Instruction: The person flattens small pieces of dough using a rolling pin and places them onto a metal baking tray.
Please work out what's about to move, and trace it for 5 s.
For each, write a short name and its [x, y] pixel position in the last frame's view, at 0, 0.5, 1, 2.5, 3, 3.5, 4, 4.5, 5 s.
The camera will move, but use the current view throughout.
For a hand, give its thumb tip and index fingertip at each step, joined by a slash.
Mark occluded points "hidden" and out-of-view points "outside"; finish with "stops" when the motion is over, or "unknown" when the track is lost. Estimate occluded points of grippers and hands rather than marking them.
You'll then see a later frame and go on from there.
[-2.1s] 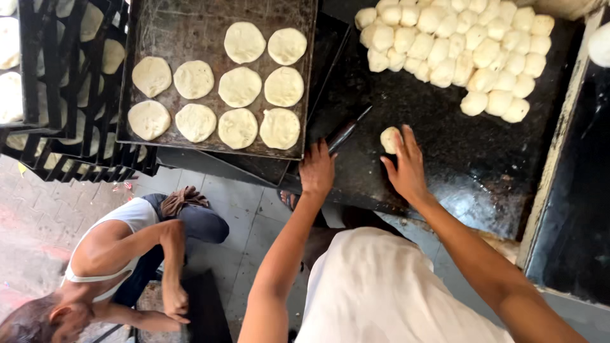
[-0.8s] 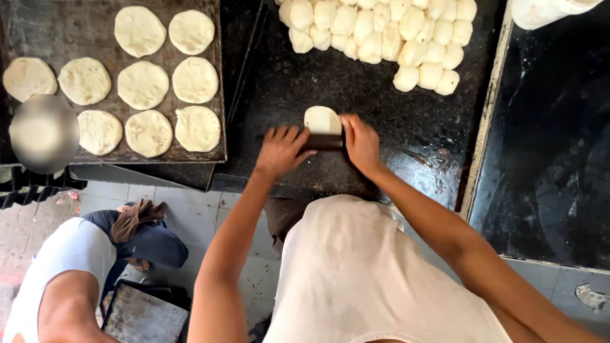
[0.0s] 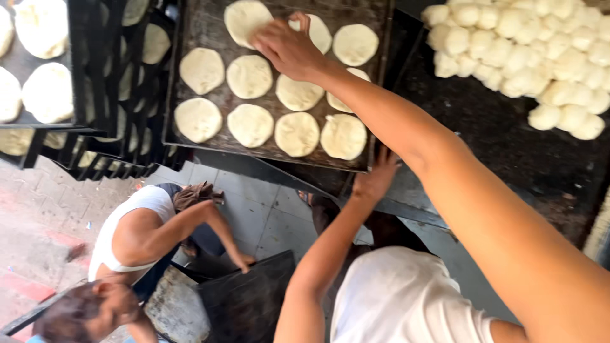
dark wooden rolling pin: [416, 161] [403, 157] [403, 146] [408, 127] [437, 137] [399, 140] [401, 148] [402, 154] [402, 142]
small dough piece: hidden hidden [483, 50] [443, 147] [444, 147] [445, 158] [201, 27] [212, 20] [212, 20]
left hand: [394, 166]/[391, 143] [394, 170]/[389, 147] [391, 163]/[384, 142] [406, 144]/[387, 128] [438, 148]/[422, 126] [400, 157]/[382, 141] [399, 174]/[398, 155] [390, 168]/[387, 148] [394, 159]/[384, 140]
right hand: [265, 39]/[260, 36] [403, 84]/[406, 72] [492, 68]/[488, 58] [432, 171]/[436, 147] [471, 118]/[470, 113] [427, 149]/[428, 146] [218, 23]/[222, 31] [444, 73]/[449, 64] [463, 96]/[458, 81]

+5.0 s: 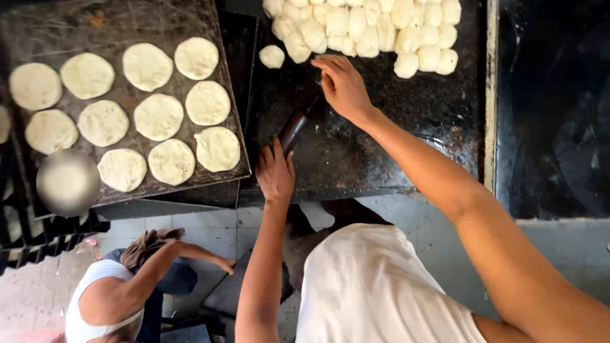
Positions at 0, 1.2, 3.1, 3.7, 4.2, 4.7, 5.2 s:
dark wooden rolling pin: [291, 132] [285, 128] [296, 154] [290, 130] [285, 139] [287, 123] [285, 122]
small dough piece: hidden [323, 117] [178, 10] [185, 8] stops
small dough piece: hidden hidden hidden [313, 55] [343, 121] [332, 114] [325, 120]
left hand: [290, 151]/[273, 136] [287, 147]/[267, 135] [305, 158]/[290, 140] [293, 149]/[274, 136] [296, 149]/[279, 142] [292, 142]/[271, 130] [291, 142]/[270, 130]
right hand: [322, 72]/[311, 60] [334, 124]/[307, 113] [199, 23]/[193, 25] [321, 64]/[310, 50] [354, 128]/[343, 103] [342, 126]/[337, 99] [336, 136]/[322, 115]

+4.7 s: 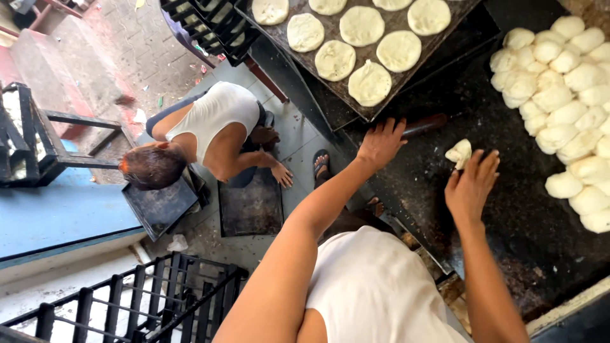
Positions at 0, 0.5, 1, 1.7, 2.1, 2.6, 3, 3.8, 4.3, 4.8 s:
dark wooden rolling pin: [417, 127] [418, 124] [413, 123] [420, 129] [445, 154] [444, 152] [416, 122] [404, 147] [411, 149] [417, 135]
small dough piece: [459, 153] [451, 151] [454, 149] [455, 158] [449, 157] [449, 157] [447, 154] [432, 38] outside outside
left hand: [405, 143]/[402, 119] [404, 141]/[402, 118] [405, 141]/[402, 117] [406, 141]/[402, 119] [432, 162]/[435, 136] [438, 159]/[436, 135] [410, 139]/[398, 120] [395, 154]/[406, 134] [392, 157]/[405, 134] [396, 146]/[401, 123]
right hand: [456, 169]/[477, 147] [443, 171]/[453, 146] [447, 162]/[457, 141] [413, 176]/[449, 152] [493, 142]/[495, 135] [489, 145]/[492, 138] [457, 143]/[470, 140] unknown

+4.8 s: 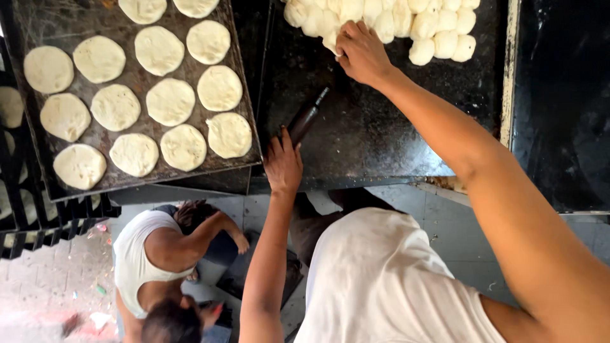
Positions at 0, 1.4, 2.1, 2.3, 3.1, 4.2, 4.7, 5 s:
dark wooden rolling pin: [301, 123] [291, 122] [329, 110] [326, 95] [288, 128] hidden [310, 127] [309, 132]
small dough piece: [334, 41] [328, 93] [342, 107] [342, 107] [298, 117] [91, 21] [89, 16] [87, 13]
left hand: [298, 145]/[282, 127] [293, 141]/[272, 129] [324, 119]/[304, 102] [327, 99]/[302, 92] [304, 136]/[286, 124] [303, 148]/[299, 126] [297, 141]/[293, 122] [301, 140]/[298, 121]
right hand: [340, 55]/[343, 51] [342, 104]/[319, 96] [350, 81]/[346, 74] [345, 53]/[342, 50] [279, 104]/[281, 106] [114, 25]/[116, 22] [117, 31]/[127, 30] unknown

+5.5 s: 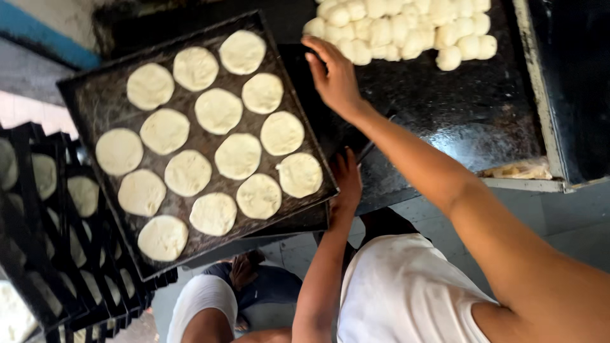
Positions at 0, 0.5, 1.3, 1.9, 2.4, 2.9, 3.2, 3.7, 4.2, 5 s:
dark wooden rolling pin: [356, 157] [351, 142] [332, 126] [351, 149] [394, 134] [367, 149] [369, 156] [372, 167] [374, 177] [363, 155]
metal baking tray with dough rounds: [198, 141] [198, 141] [198, 141] [198, 141] [198, 141] [198, 141] [198, 141] [198, 141] [198, 141] [230, 175]
small dough piece: [165, 131] [165, 131] [165, 131] [165, 131] [165, 131] [165, 131] [165, 131] [165, 131] [165, 131] [199, 161]
small dough piece: [119, 152] [119, 152] [119, 152] [119, 152] [119, 152] [119, 152] [119, 152] [119, 152] [119, 152] [77, 191]
small dough piece: [242, 51] [242, 51] [242, 51] [242, 51] [242, 51] [242, 51] [242, 51] [242, 51] [242, 51] [314, 108]
small dough piece: [195, 69] [195, 69] [195, 69] [195, 69] [195, 69] [195, 69] [195, 69] [195, 69] [195, 69] [255, 107]
small dough piece: [150, 86] [150, 86] [150, 86] [150, 86] [150, 86] [150, 86] [150, 86] [150, 86] [150, 86] [205, 118]
small dough piece: hidden [360, 78] [393, 129] [403, 133] [400, 133] [400, 133] [356, 149] hidden hidden hidden
left hand: [357, 167]/[348, 150] [348, 158]/[326, 148] [331, 146]/[311, 136] [347, 167]/[326, 159] [387, 146]/[364, 124] [369, 160]/[348, 152] [359, 164]/[340, 155] [359, 165]/[350, 147] [323, 208]/[304, 213] [277, 249]/[254, 251]
right hand: [302, 62]/[297, 42] [360, 94]/[358, 81] [394, 136]/[386, 115] [397, 172]/[394, 130] [399, 106]/[397, 105] [400, 115]/[402, 100] [334, 136]/[332, 135] unknown

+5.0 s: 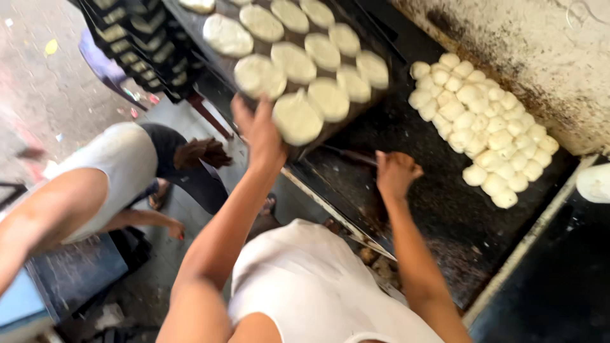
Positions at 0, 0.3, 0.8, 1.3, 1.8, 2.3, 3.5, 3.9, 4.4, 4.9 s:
dark wooden rolling pin: [362, 157] [416, 130] [416, 130] [416, 130] hidden hidden hidden hidden hidden hidden
metal baking tray with dough rounds: [291, 48] [204, 12] outside hidden hidden hidden hidden hidden hidden hidden
small dough piece: [290, 14] outside hidden hidden hidden hidden hidden hidden hidden hidden
small dough piece: [373, 70] [318, 65] outside hidden hidden hidden hidden hidden hidden hidden
small dough piece: [345, 39] [299, 14] outside hidden hidden hidden hidden hidden hidden hidden
small dough piece: [317, 11] outside outside hidden hidden hidden hidden hidden hidden hidden
left hand: [263, 96]/[249, 90] [100, 73]/[110, 62] outside [328, 167]/[339, 146] outside outside unknown
right hand: [381, 155]/[388, 158] [410, 159]/[423, 152] [399, 219]/[403, 221] [382, 323]/[386, 321] outside outside outside outside outside outside

